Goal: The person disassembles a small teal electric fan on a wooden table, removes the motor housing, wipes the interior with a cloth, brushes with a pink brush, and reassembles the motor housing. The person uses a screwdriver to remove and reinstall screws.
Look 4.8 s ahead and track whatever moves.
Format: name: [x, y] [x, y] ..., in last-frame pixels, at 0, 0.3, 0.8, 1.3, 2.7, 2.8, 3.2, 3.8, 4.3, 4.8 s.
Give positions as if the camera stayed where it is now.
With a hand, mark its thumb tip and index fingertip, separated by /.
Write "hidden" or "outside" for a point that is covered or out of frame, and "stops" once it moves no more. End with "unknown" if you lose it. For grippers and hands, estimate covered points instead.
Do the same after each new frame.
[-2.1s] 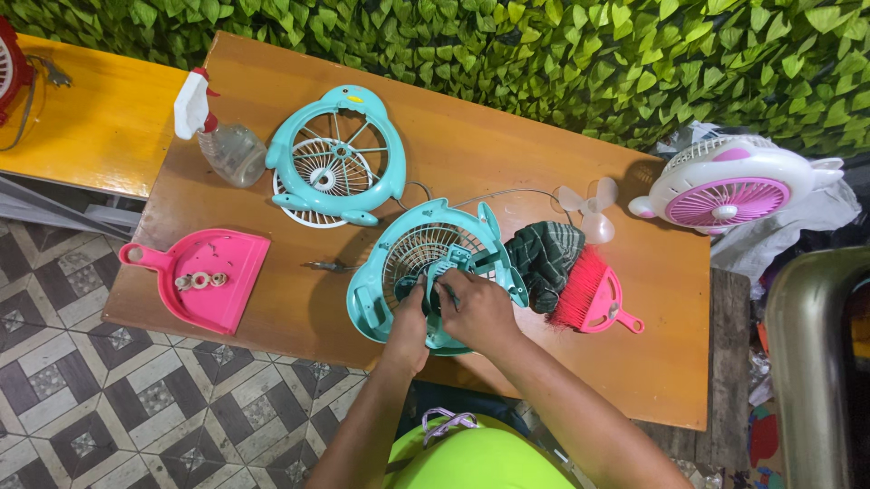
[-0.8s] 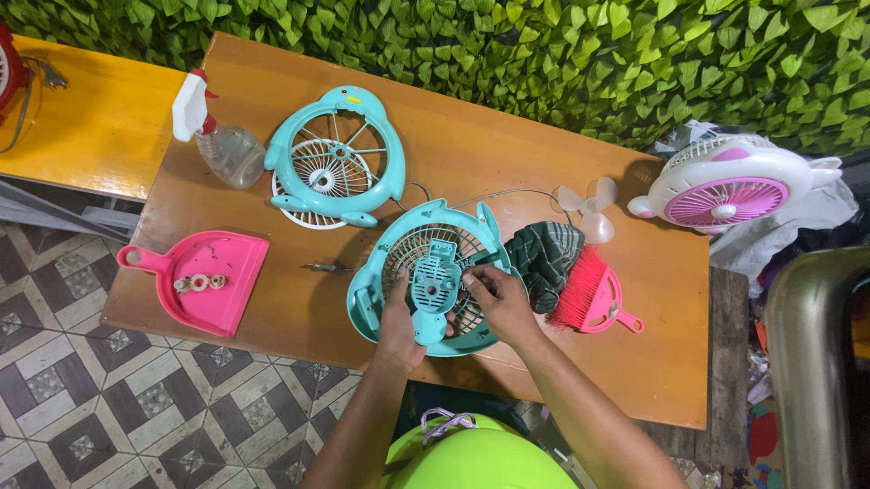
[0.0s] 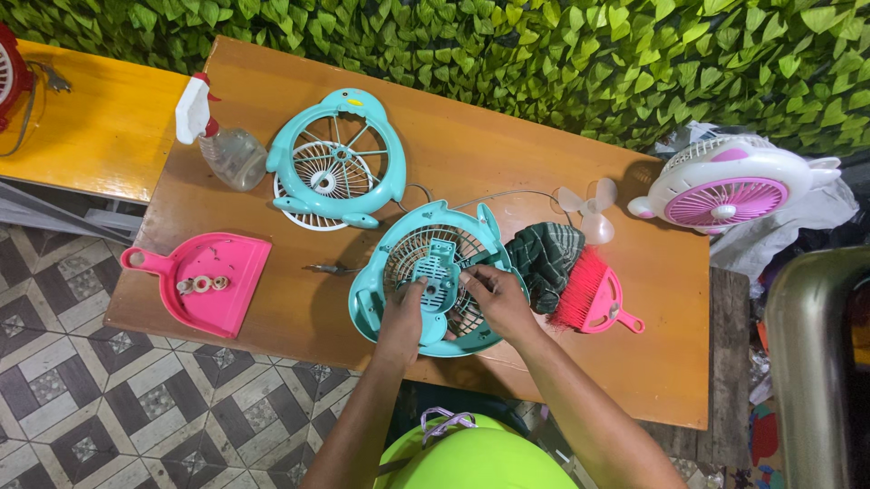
teal slotted motor cover: [435, 285] [442, 276] [458, 269] [450, 270] [438, 277] [438, 278] [445, 273] [434, 280] stops
left hand: [424, 279]/[444, 284] [442, 288]/[428, 283] [440, 286]/[447, 253] [436, 300]/[435, 250] [406, 303]/[405, 280] [405, 303]/[404, 284] [411, 304]/[411, 263] [452, 336]/[453, 314] [440, 330]/[439, 323] [387, 294]/[385, 303]
right hand: [464, 278]/[459, 283] [488, 249]/[474, 262] [466, 285]/[461, 249] [458, 295]/[454, 245] [457, 296]/[458, 261] [458, 296]/[459, 263] [490, 277]/[476, 260] [465, 315]/[473, 284] [457, 312]/[459, 286] [517, 334]/[525, 316]

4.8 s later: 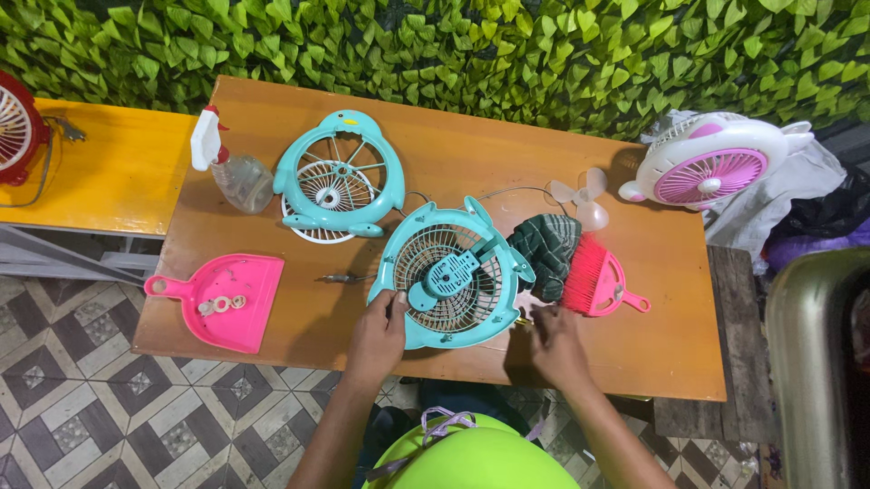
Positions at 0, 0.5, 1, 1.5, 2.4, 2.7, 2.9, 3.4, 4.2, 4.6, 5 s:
yellow and black screwdriver: [523, 322] [581, 321] [534, 295] [526, 294] [544, 296] [541, 298] [541, 297] [538, 294] [525, 293] [512, 285] [514, 284]
left hand: [402, 297]/[400, 306] [417, 303]/[426, 311] [434, 310]/[448, 305] [432, 313]/[445, 309] [216, 306]/[218, 305] [217, 300]/[214, 296] [227, 294]/[226, 289] [241, 292]/[240, 296] [404, 311]/[399, 296] [441, 313]/[436, 299] [438, 312]/[432, 299]
right hand: [531, 325]/[536, 307] [575, 324]/[580, 314] [531, 303]/[527, 294] [522, 300]/[516, 294] [549, 299]/[544, 292] [545, 301]/[541, 296] [545, 301]/[541, 295] [543, 299]/[540, 292] [528, 298]/[522, 294] [512, 291]/[506, 287] [514, 289]/[508, 287]

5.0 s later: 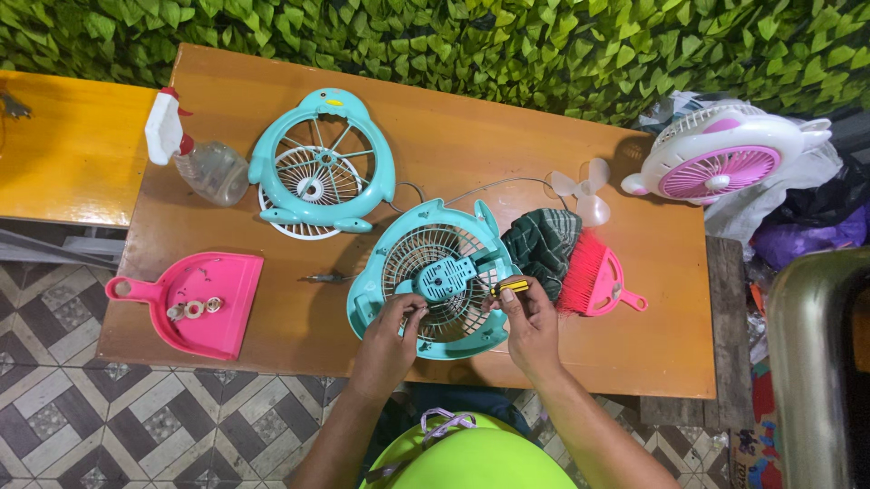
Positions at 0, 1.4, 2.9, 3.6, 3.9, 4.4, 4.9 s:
yellow and black screwdriver: [506, 288] [503, 290] [493, 300] [462, 282] [448, 283] [440, 284] [435, 283]
left hand: [424, 316]/[418, 301] [424, 318]/[421, 304] [427, 329]/[434, 312] [411, 306]/[424, 297] [405, 300]/[421, 281] [402, 302]/[420, 276] [402, 301]/[412, 289]
right hand: [505, 293]/[498, 289] [503, 296]/[499, 292] [488, 307]/[485, 299] [460, 293]/[457, 285] [441, 292]/[442, 285] [435, 296]/[435, 285] [429, 295]/[433, 285]

